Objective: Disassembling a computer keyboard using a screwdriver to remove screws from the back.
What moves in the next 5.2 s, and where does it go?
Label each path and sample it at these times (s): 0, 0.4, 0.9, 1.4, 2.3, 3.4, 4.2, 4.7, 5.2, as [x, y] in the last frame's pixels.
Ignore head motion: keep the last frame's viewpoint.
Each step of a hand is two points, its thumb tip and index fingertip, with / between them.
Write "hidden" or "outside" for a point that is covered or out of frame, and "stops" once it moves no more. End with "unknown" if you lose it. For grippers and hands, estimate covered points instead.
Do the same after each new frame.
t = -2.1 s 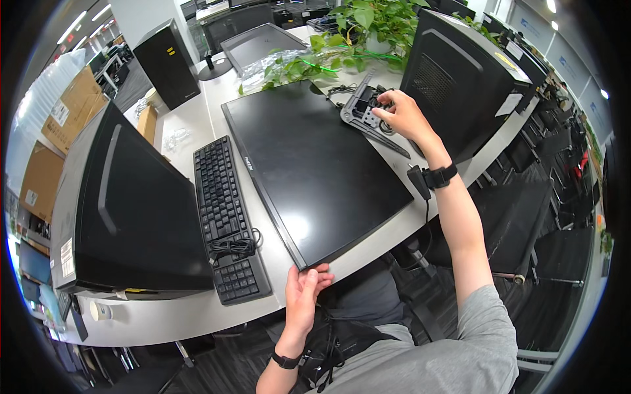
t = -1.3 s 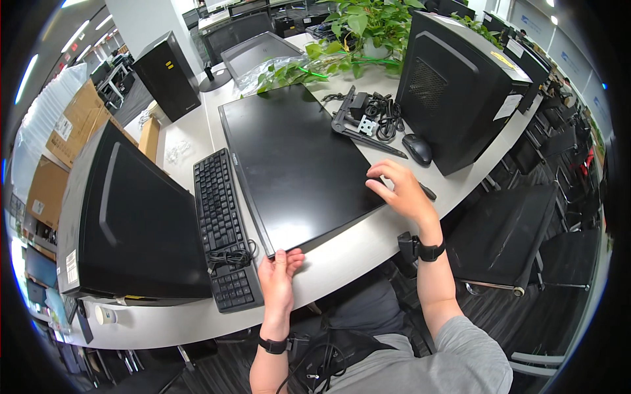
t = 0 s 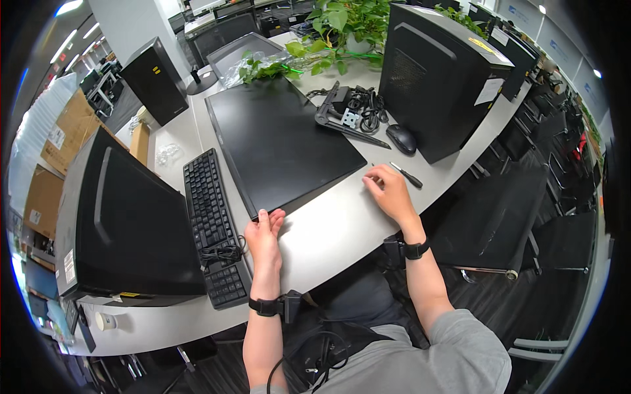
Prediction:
black wired keyboard: [213, 227] [213, 227] [213, 227] [213, 225] [223, 287] [317, 302] [298, 240] [293, 233] [293, 233]
left hand: [260, 210]/[268, 214] [261, 206]/[269, 211] [289, 242]/[287, 231] [245, 284]/[212, 275] [222, 378]/[234, 340] [193, 332]/[249, 304] [264, 308]/[228, 266] [259, 306]/[239, 288] [279, 282]/[294, 267]
right hand: [364, 182]/[367, 180] [375, 174]/[378, 168] [375, 156]/[376, 155] [362, 163]/[364, 163] [268, 259]/[268, 235] [379, 251]/[373, 248] [380, 234]/[370, 233] [382, 246]/[374, 232] [330, 265]/[330, 249]

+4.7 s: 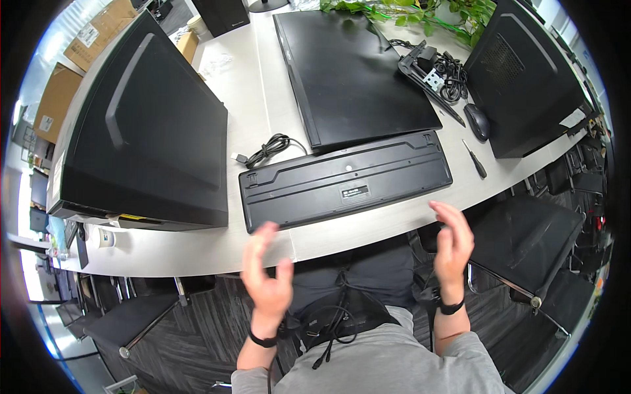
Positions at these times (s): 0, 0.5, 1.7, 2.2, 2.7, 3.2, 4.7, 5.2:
black wired keyboard: [347, 179] [347, 179] [401, 239] [365, 226] [366, 190] stops
black-handled screwdriver: [475, 161] [475, 161] [475, 161] [475, 161] [475, 161] [475, 161] [340, 192] [330, 187]
left hand: [291, 255]/[271, 228] [328, 234]/[344, 219] [341, 273]/[334, 252] [338, 257]/[350, 251] [357, 260]/[361, 250] [350, 239]/[351, 234] [324, 241]/[303, 223] [325, 242]/[303, 222]
right hand: [440, 225]/[436, 206] [377, 227]/[383, 209] [397, 280]/[397, 261] [426, 237]/[410, 205] [406, 164]/[391, 144] [486, 132]/[487, 127] [334, 196]/[337, 190] [322, 194]/[338, 187]

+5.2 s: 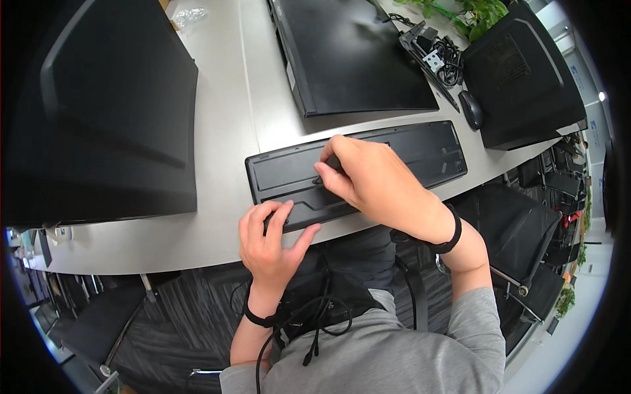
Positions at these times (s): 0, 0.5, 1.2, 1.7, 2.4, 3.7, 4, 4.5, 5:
black-handled screwdriver: [331, 165] [330, 173] [320, 185] [323, 167] [309, 169] hidden hidden hidden [322, 162]
left hand: [311, 226]/[288, 204] [308, 225]/[288, 204] [315, 188]/[317, 174] [316, 177]/[307, 171] [312, 175]/[313, 159] [317, 175]/[312, 157] [309, 176]/[307, 158] [318, 178]/[319, 162] [308, 183]/[304, 170]
right hand: [319, 173]/[338, 166] [319, 177]/[349, 175] [318, 201]/[338, 189] [314, 180]/[329, 164] [319, 177]/[323, 163] [326, 183]/[329, 175] [324, 179]/[319, 167] [322, 176]/[327, 163] [342, 162]/[345, 152]

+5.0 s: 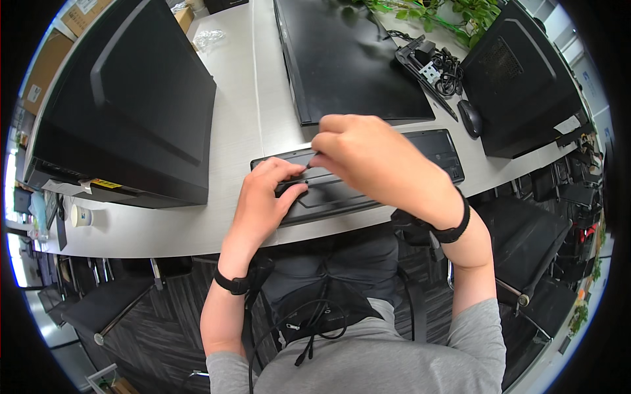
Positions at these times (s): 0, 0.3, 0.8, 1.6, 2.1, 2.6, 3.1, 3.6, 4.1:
black-handled screwdriver: [312, 163] [343, 148] [377, 145] [388, 157] [386, 157] [381, 160] [383, 162] [397, 154] [383, 157]
small black screw: [306, 181] hidden hidden [240, 193] stops
left hand: [304, 184]/[301, 172] [304, 187]/[305, 178] [241, 193]/[237, 191] [351, 196]/[347, 177] [367, 187]/[361, 165] [371, 183]/[366, 164] [384, 169]/[386, 152] [390, 166]/[390, 149] [390, 168]/[388, 149]
right hand: [328, 163]/[331, 153] [352, 146]/[358, 135] [386, 144]/[391, 134] [390, 153]/[398, 143] [387, 156]/[396, 148] [387, 167]/[388, 157] [397, 172]/[388, 158] [390, 159]/[403, 152] [390, 161]/[390, 152]

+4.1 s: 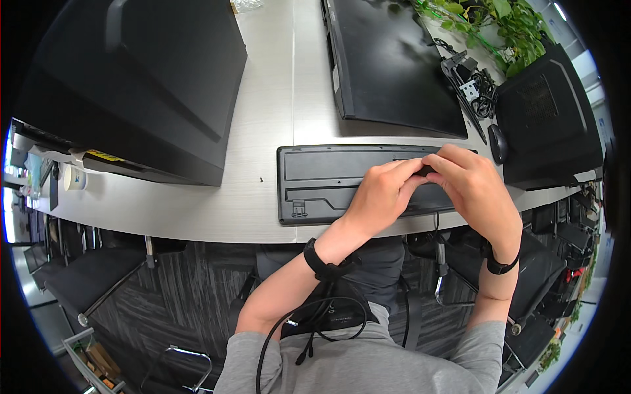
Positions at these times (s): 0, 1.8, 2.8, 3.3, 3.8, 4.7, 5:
black-handled screwdriver: [426, 170] [416, 180] [418, 179] [411, 182] [458, 160] [443, 172] [445, 180]
left hand: [425, 181]/[426, 162] [421, 190]/[423, 168] [414, 185]/[417, 167] [397, 188]/[398, 174] [397, 180]/[396, 176] [249, 186]/[249, 183] [243, 185]/[241, 181]
right hand: [432, 177]/[434, 167] [432, 189]/[433, 175] [419, 192]/[427, 177] [421, 187]/[418, 176] [454, 167]/[460, 158] [444, 178]/[449, 170] [444, 182]/[450, 177]

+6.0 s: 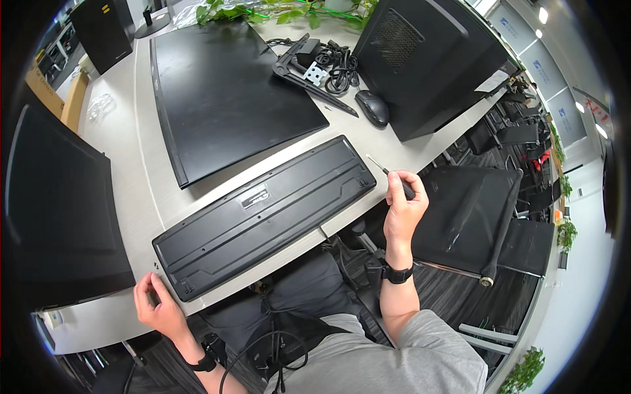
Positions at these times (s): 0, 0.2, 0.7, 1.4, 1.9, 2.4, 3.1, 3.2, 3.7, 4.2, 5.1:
black-handled screwdriver: [392, 177] [387, 178] [319, 215] [201, 293] hidden hidden hidden hidden hidden hidden hidden
left hand: [151, 276]/[150, 276] [152, 276]/[151, 276] [170, 278]/[167, 278] [201, 300]/[186, 277] [204, 294]/[189, 280] [201, 294]/[188, 278] [202, 299]/[190, 292] [202, 298]/[191, 295] [197, 302]/[188, 299] [189, 299]/[183, 300] [184, 297]/[179, 300]
right hand: [389, 173]/[391, 175] [385, 175]/[386, 175] [314, 214]/[320, 212] [202, 297]/[204, 292] [193, 298]/[186, 292] [212, 300]/[204, 298] [202, 300]/[198, 295] [196, 304]/[192, 298] [185, 316]/[176, 306] [185, 308]/[175, 301] [186, 306]/[184, 305]

